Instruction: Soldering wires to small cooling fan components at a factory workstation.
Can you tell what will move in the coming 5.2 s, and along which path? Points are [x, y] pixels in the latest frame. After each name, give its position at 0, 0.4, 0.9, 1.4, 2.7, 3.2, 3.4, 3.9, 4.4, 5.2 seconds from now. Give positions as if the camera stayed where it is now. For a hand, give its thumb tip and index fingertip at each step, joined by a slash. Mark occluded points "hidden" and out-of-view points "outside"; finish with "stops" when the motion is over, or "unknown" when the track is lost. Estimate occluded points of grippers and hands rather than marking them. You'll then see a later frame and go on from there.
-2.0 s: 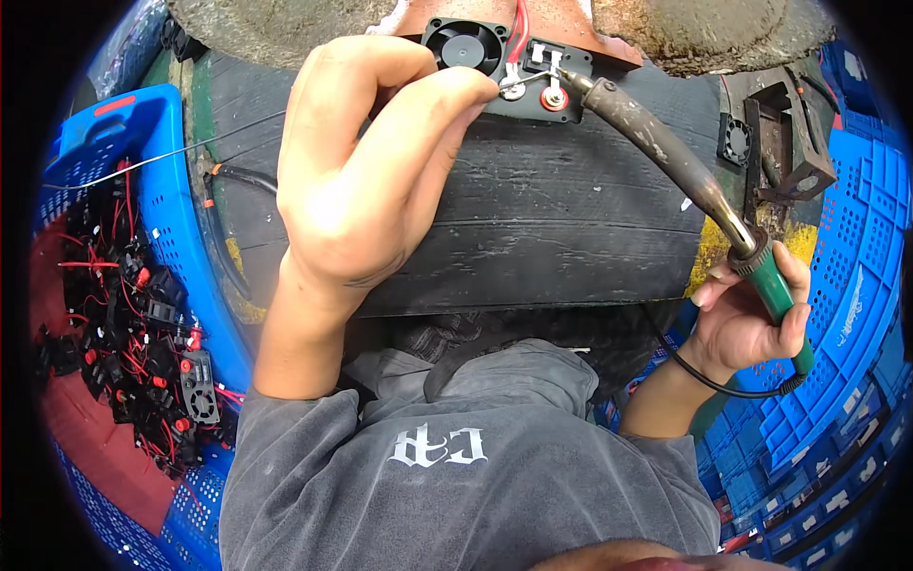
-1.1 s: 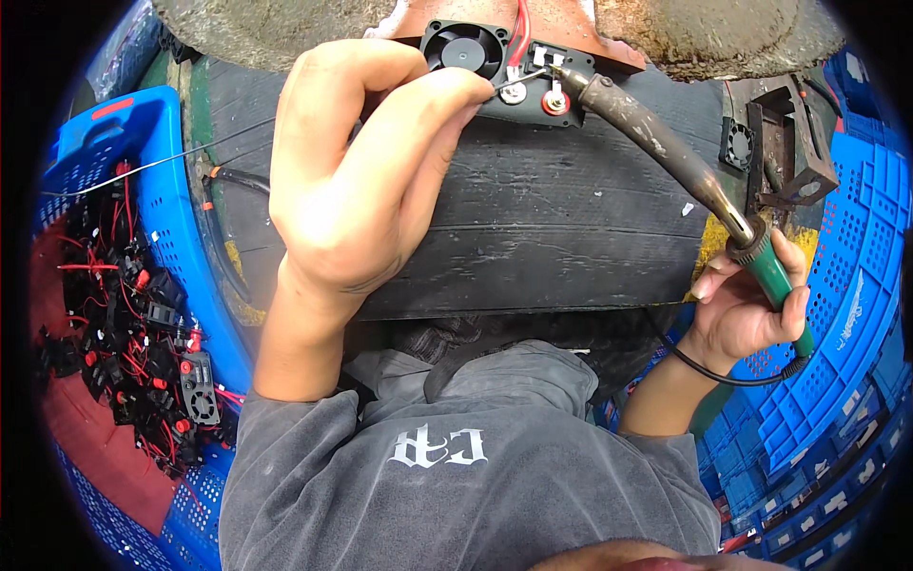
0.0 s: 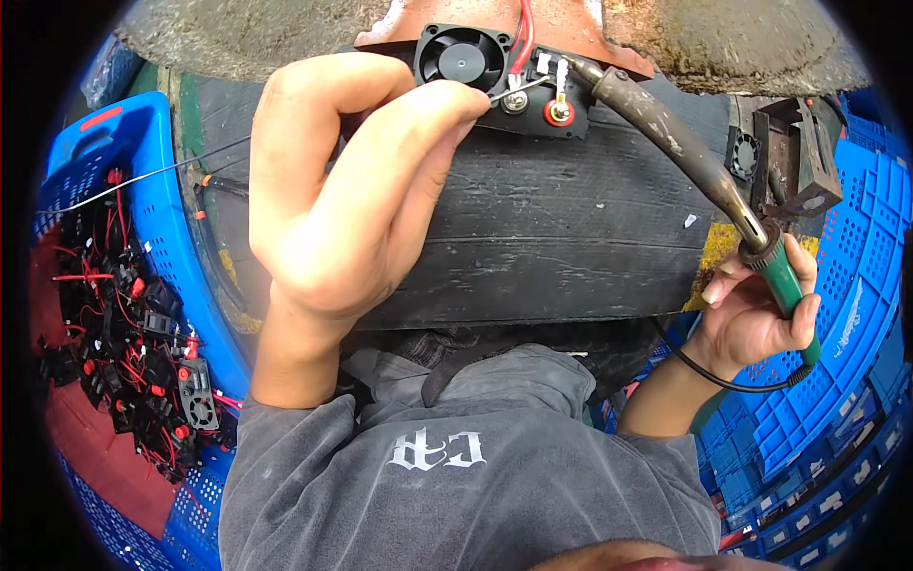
green-handled soldering iron: [722, 196] [731, 204] [745, 266] [748, 316] [743, 324] [739, 310] [735, 307] [739, 328] [737, 364] [750, 371]
length of silver solder wire: [240, 141] [239, 141] [232, 120] stops
black fan panel with red wires: [506, 81] [506, 81] [506, 81] [506, 81] [424, 172] [257, 296] [181, 296] [184, 249] [151, 224] [120, 231]
left hand: [440, 115]/[461, 91] [436, 118]/[462, 91] [392, 103]/[392, 46] [400, 101]/[421, 15] [316, 222]/[306, 102] [222, 324]/[152, 274] [179, 328]/[111, 287] [173, 294]/[111, 251] [150, 279]/[97, 244] [133, 281]/[86, 256]
right hand: [822, 310]/[786, 226] [827, 323]/[795, 241] [795, 381]/[784, 318] [759, 416]/[762, 373] [751, 395]/[753, 359] [747, 377]/[747, 340] [744, 374]/[743, 337] [737, 405]/[746, 364] [720, 420]/[738, 392] [735, 440]/[753, 403]

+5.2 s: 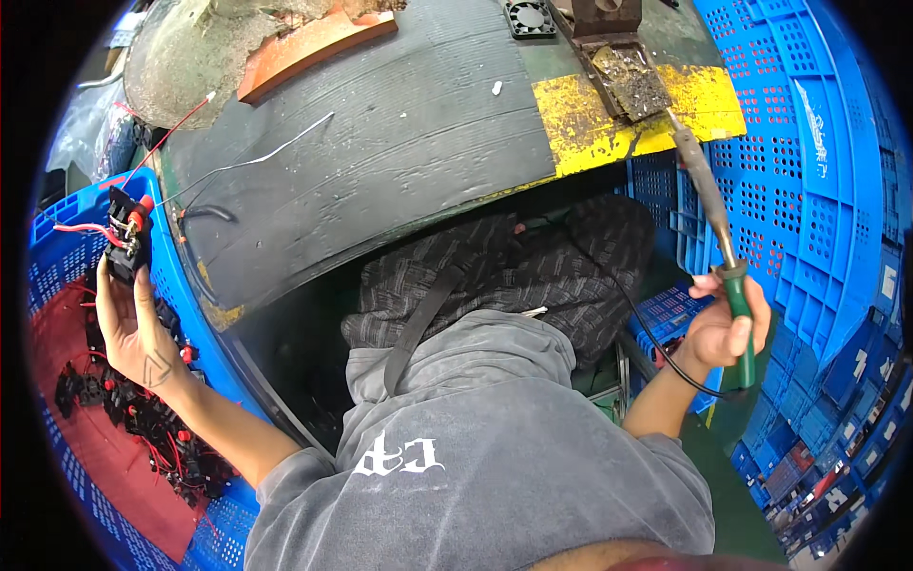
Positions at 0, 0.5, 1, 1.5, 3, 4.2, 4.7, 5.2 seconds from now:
green-handled soldering iron: [720, 231] [687, 189] [685, 190] [691, 199] [694, 188] [709, 211] [708, 214] [715, 218]
black fan panel with red wires: [128, 237] [126, 229] [118, 169] [156, 132] [151, 137] stops
black fan panel with red wires: hidden hidden hidden hidden hidden [298, 133] [303, 62] [309, 78]
left hand: [136, 274]/[107, 258] [135, 256]/[110, 242] [129, 180]/[107, 170] [174, 135]/[151, 133] [104, 346]/[97, 347] [255, 180]/[240, 151] [262, 101]/[256, 71] [264, 103]/[274, 71]
right hand: [747, 322]/[748, 269] [715, 252]/[695, 253] [709, 255]/[689, 251] [713, 264]/[693, 262] [723, 257]/[699, 242] [734, 279]/[711, 260] [733, 281]/[711, 257] [737, 282]/[719, 246]

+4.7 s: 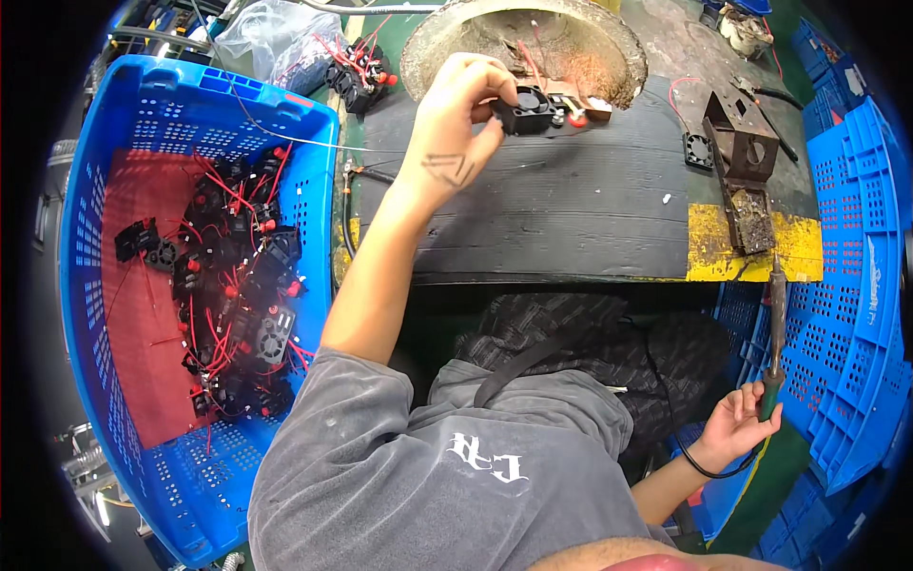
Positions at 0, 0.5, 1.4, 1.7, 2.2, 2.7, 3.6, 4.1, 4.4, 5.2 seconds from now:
green-handled soldering iron: [776, 343] [780, 347] [773, 327] [764, 294] [755, 290] [735, 301] [716, 219] [685, 184] [683, 180] [683, 176]
length of silver solder wire: [357, 148] [357, 148] [357, 148] [357, 148] [357, 148] [357, 148] [381, 133] [390, 133] stops
black fan panel with red wires: [545, 111] [535, 124] [530, 124] [521, 124] [530, 127] stops
left hand: [499, 121]/[510, 97] [491, 123]/[511, 102] [507, 146]/[507, 108] [489, 147]/[490, 116] [515, 134]/[527, 90] [490, 152]/[492, 118] [500, 134]/[514, 112] stops
right hand: [779, 403]/[768, 379] [782, 405]/[777, 372] [786, 389]/[772, 357] [789, 364]/[769, 330] [783, 374]/[770, 331] [770, 372]/[766, 335] [790, 297]/[766, 257] [773, 233]/[740, 202] [772, 227]/[739, 194] [774, 218]/[739, 190]

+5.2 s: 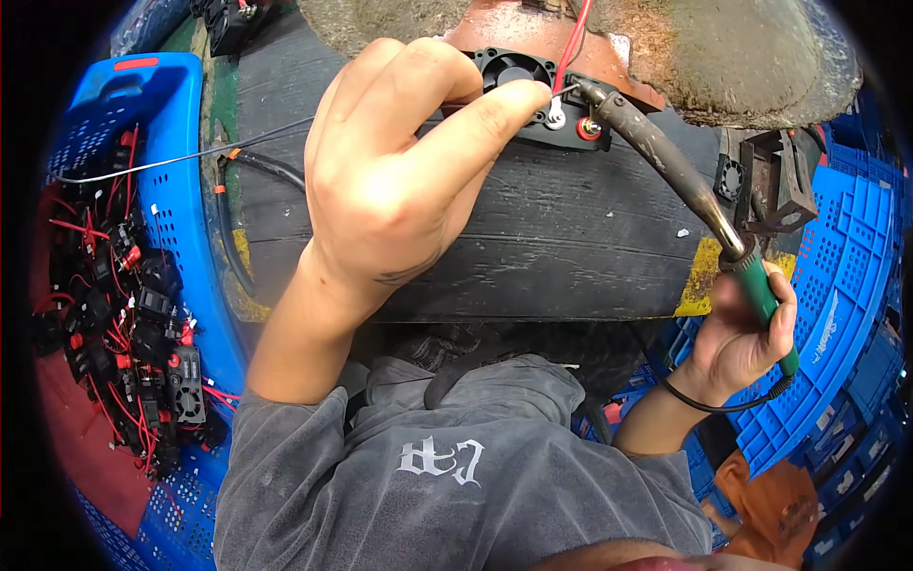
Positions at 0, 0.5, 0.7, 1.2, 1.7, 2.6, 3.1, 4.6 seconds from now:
green-handled soldering iron: [710, 214] [709, 215] [710, 213] [714, 210] [713, 217] [733, 204] [742, 217] [717, 208]
left hand: [490, 116]/[533, 86] [488, 116]/[532, 85] [488, 114]/[532, 82] [490, 104]/[522, 81] [489, 100]/[507, 83] unknown
right hand: [791, 323]/[771, 271] [794, 320]/[772, 272] [796, 318]/[773, 269] [795, 316]/[775, 264] [801, 319]/[780, 271] [829, 289]/[801, 247] [817, 311]/[800, 272] [798, 297]/[777, 258]

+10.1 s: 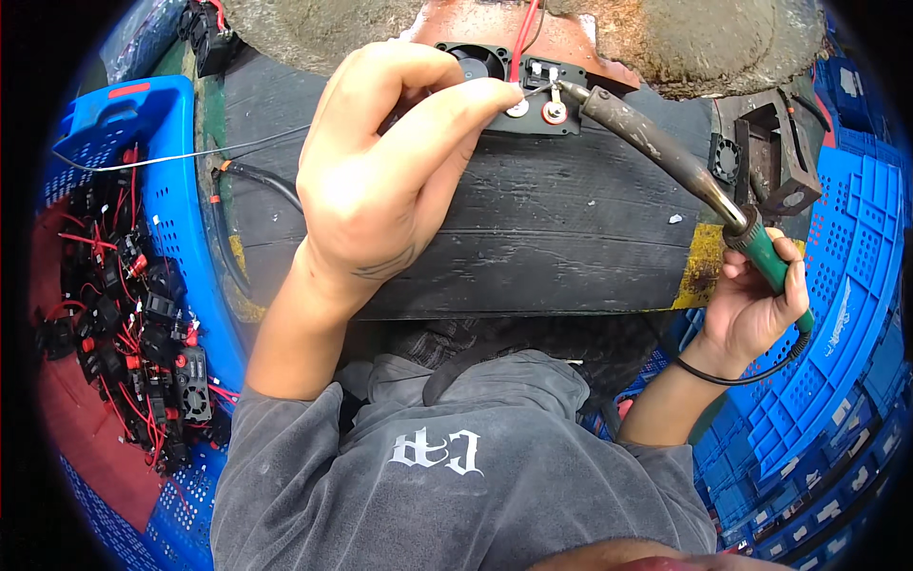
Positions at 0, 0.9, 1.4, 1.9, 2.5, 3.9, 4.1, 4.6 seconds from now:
green-handled soldering iron: [709, 191] [709, 195] [713, 182] [708, 196] [724, 232] [774, 245] [794, 214] [806, 300]
length of silver solder wire: [265, 138] [262, 140] [259, 145] [250, 151] [193, 165] [185, 200] stops
left hand: [458, 104]/[497, 86] [454, 95]/[488, 74] [450, 94]/[481, 71] [453, 92]/[480, 69] [451, 80]/[462, 50] [479, 234]/[458, 225] [470, 239]/[447, 231] [587, 319]/[584, 306]
right hand: [800, 271]/[778, 242] [806, 274]/[780, 243] [806, 265]/[782, 228] [802, 281]/[778, 246] [784, 317]/[770, 290] [790, 309]/[787, 281] [818, 282]/[814, 250] [800, 403]/[803, 372]

